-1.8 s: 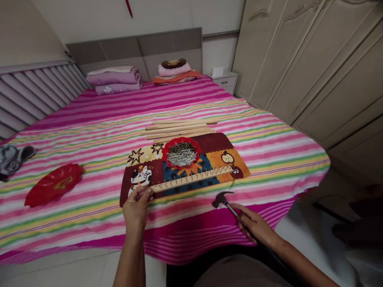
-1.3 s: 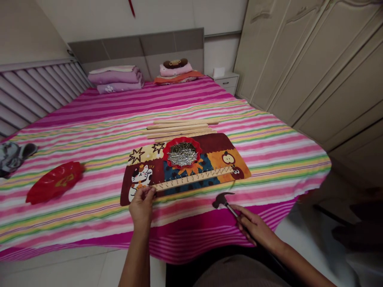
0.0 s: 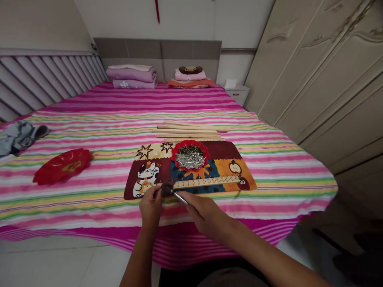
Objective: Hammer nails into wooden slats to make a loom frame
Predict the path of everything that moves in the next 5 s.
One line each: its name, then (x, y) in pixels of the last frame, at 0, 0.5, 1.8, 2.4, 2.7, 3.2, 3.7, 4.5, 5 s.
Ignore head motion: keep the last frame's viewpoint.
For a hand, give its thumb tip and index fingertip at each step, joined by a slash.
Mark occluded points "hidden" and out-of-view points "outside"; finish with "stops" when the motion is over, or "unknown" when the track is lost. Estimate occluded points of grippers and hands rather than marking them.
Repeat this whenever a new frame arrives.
claw hammer with black grip: (183, 201) (237, 224) (238, 226) (237, 225) (217, 219) (168, 192) (221, 233) (235, 232) (238, 229)
wooden slat studded with nails: (196, 183) (199, 181) (199, 181) (194, 183) (195, 183) (196, 183) (191, 183) (214, 180) (216, 180)
left hand: (161, 189)/(161, 189) (168, 180)/(167, 179) (152, 180)/(147, 180) (156, 187)/(154, 187) (156, 189)/(154, 188) (155, 190)/(155, 190) (149, 194)/(144, 188) (172, 189)/(172, 185) (183, 161)/(185, 159)
right hand: (188, 206)/(173, 193) (239, 225)/(229, 213) (238, 224)/(231, 213) (238, 225)/(230, 214) (220, 223)/(208, 209) (173, 200)/(161, 188) (224, 238)/(209, 219) (237, 236)/(224, 220) (239, 228)/(228, 217)

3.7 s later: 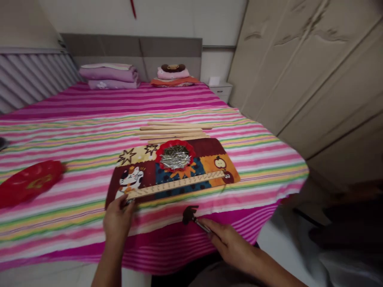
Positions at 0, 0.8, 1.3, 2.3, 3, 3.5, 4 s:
claw hammer with black grip: (206, 230) (222, 226) (225, 223) stops
wooden slat studded with nails: (177, 183) (200, 178) stops
left hand: (132, 201)/(127, 195) (157, 193)/(157, 188) (167, 162)/(170, 160) (158, 156)/(155, 152) (153, 186)/(149, 184) (160, 187)/(156, 186) (162, 187)/(161, 186)
right hand: (210, 234)/(194, 218) (223, 230)/(211, 216) (226, 222)/(216, 212) stops

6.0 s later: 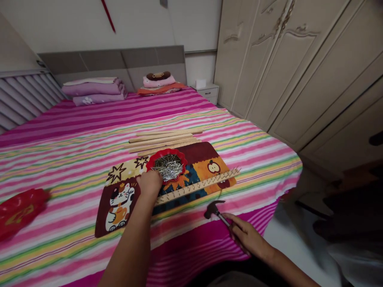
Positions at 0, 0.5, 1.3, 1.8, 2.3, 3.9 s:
claw hammer with black grip: (227, 224) (227, 224) (228, 225) (212, 224) (183, 216) (250, 169)
left hand: (159, 176)/(160, 178) (149, 183)/(146, 183) (150, 204)/(148, 206) (149, 208)/(152, 205) (150, 206)/(152, 206) (153, 206)/(149, 202)
right hand: (229, 224)/(221, 214) (228, 224)/(221, 213) (228, 224)/(222, 214) (216, 228)/(205, 214) (189, 220)/(176, 208) (234, 172)/(235, 167)

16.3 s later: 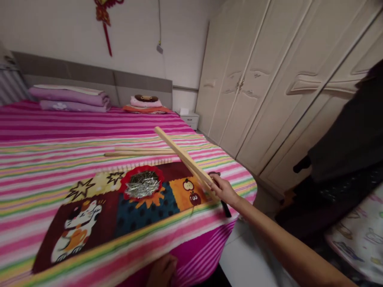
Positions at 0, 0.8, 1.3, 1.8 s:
wooden slat with empty drilled holes: (186, 159) (126, 222) (128, 219) (128, 219)
right hand: (206, 184)/(205, 180) (179, 211)/(170, 211) (215, 191)/(215, 186) (221, 196)/(220, 193)

